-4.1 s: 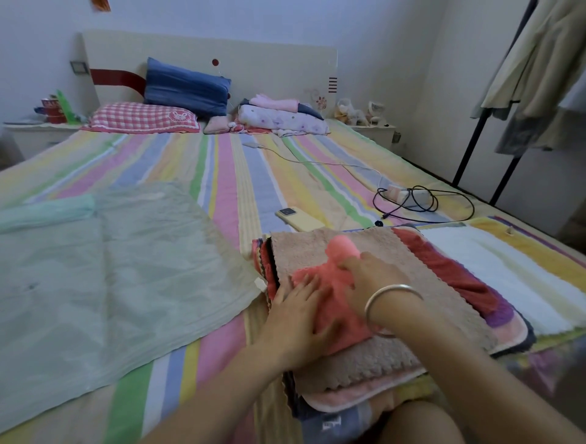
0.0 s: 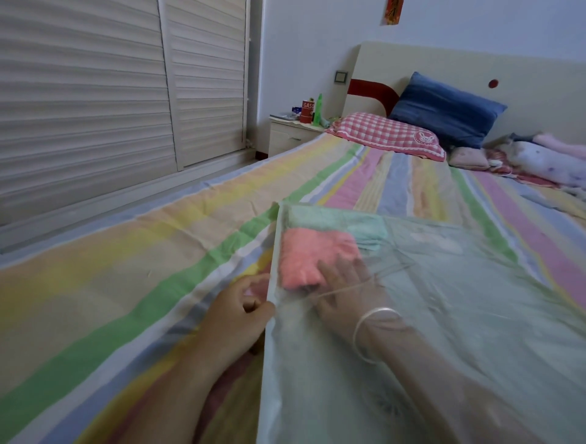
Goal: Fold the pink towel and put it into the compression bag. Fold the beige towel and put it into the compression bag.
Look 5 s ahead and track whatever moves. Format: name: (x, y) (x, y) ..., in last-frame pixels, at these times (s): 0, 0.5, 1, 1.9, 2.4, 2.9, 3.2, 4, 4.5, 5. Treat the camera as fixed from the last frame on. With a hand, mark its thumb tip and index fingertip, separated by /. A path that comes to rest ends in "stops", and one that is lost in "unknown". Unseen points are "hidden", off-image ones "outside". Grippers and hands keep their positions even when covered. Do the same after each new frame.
clear compression bag: (412, 339) outside stops
left hand: (272, 305)/(281, 277) outside/(419, 391) unknown

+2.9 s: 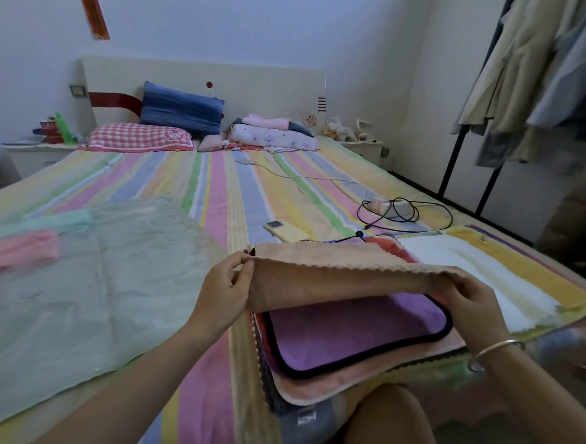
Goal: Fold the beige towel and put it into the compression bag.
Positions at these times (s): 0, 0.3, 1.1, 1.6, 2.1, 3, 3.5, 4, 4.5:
beige towel: (348, 279) (352, 321) (340, 314) (338, 305) (351, 308) (301, 303) (288, 306) (333, 305) (310, 294)
left hand: (252, 258)/(261, 272) (254, 285)/(257, 298) (287, 287)/(276, 283) (271, 275)/(265, 276) (359, 309)/(348, 278) (287, 293)/(278, 301) (265, 303)/(252, 282) (328, 325)/(321, 287) (230, 306)/(248, 296)
right hand: (438, 277)/(427, 274) (433, 286)/(425, 291) (395, 285)/(405, 291) (390, 273)/(393, 274) (401, 279)/(416, 294) (332, 285)/(325, 281) (312, 305)/(334, 279) (357, 283)/(343, 266) (299, 329)/(313, 314)

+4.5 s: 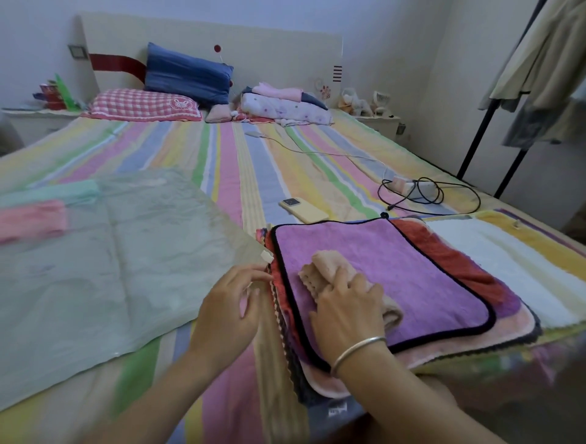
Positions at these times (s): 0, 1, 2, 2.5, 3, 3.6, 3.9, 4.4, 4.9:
beige towel: (339, 279) (187, 337) (99, 220) (87, 208) (83, 211) (98, 204) stops
clear compression bag: (110, 261) (110, 261) (95, 262) (117, 253) stops
left hand: (255, 290)/(274, 280) (86, 355)/(91, 337) outside outside outside outside outside outside outside
right hand: (326, 315)/(340, 300) (195, 321)/(192, 335) (86, 220)/(99, 221) (75, 199)/(92, 196) (70, 232)/(80, 220) (91, 221)/(85, 206) (54, 239)/(45, 222) (25, 239)/(17, 232) outside/(14, 242)

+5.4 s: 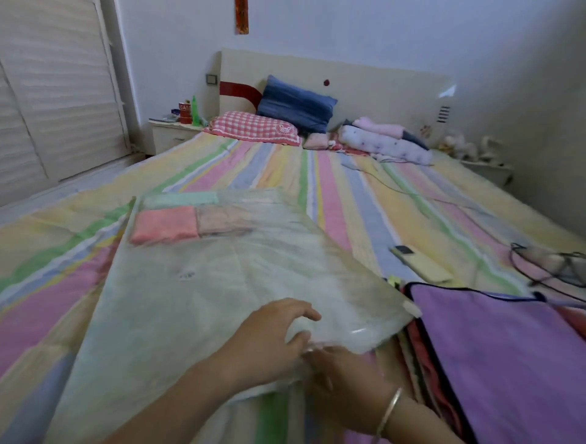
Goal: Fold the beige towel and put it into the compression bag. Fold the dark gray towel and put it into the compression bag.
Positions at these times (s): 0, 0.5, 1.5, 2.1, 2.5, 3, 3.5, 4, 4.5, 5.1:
dark gray and purple towel with black trim: (513, 362) (513, 362) (502, 342) (500, 418) (467, 383) (492, 385) (458, 378) (428, 371) (436, 369) (432, 400)
left hand: (310, 324)/(323, 309) outside (497, 398)/(534, 412) (464, 376)/(467, 399) (433, 330)/(415, 332) outside/(560, 358) (474, 341)/(495, 350) (441, 362)/(452, 368) (497, 396)/(470, 341) (520, 414)/(468, 316)
right hand: (307, 380)/(285, 363) outside outside outside outside outside (572, 388)/(557, 335) (548, 428)/(520, 396) (510, 416)/(477, 374) (567, 441)/(539, 417)

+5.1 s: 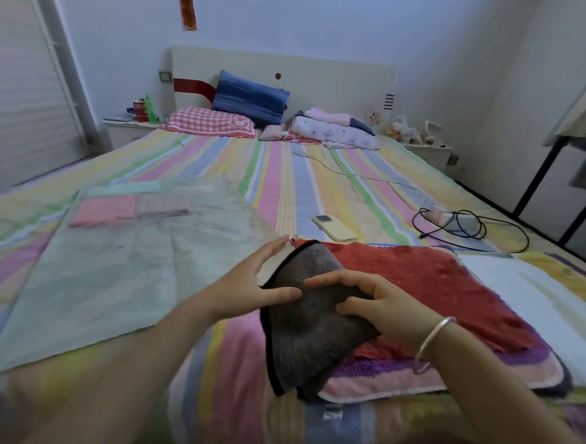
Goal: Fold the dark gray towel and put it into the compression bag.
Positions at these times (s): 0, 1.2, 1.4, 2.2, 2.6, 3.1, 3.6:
dark gray and purple towel with black trim: (311, 320) (217, 325) (250, 326) (256, 328) (223, 309) (180, 245) (212, 201)
clear compression bag: (156, 256) (156, 256) (156, 256) (165, 255) (164, 254) (151, 239) (184, 243)
left hand: (303, 290)/(299, 241) (169, 306)/(173, 291) (181, 316)/(177, 304) (160, 317)/(160, 313) (146, 287)/(147, 295) (116, 236)/(116, 242) (139, 204)/(140, 201)
right hand: (338, 306)/(305, 285) (225, 344)/(233, 343) (254, 330)/(252, 339) (257, 334)/(256, 341) (231, 330)/(229, 321) (180, 249)/(192, 242) (194, 208)/(221, 207)

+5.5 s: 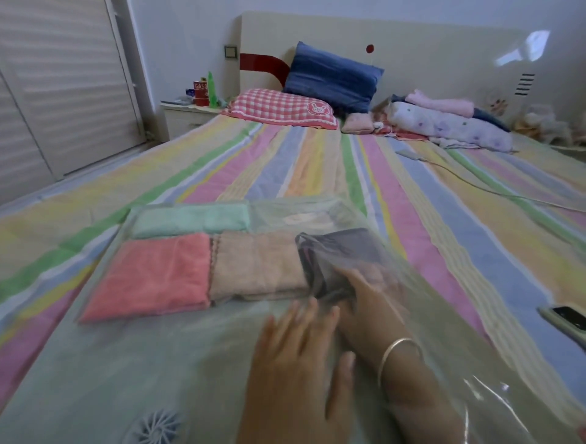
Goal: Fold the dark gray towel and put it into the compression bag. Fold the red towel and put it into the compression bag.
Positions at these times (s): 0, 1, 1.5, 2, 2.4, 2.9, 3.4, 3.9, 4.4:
left hand: (344, 335)/(334, 313) outside unknown
right hand: (339, 302)/(331, 269) outside unknown

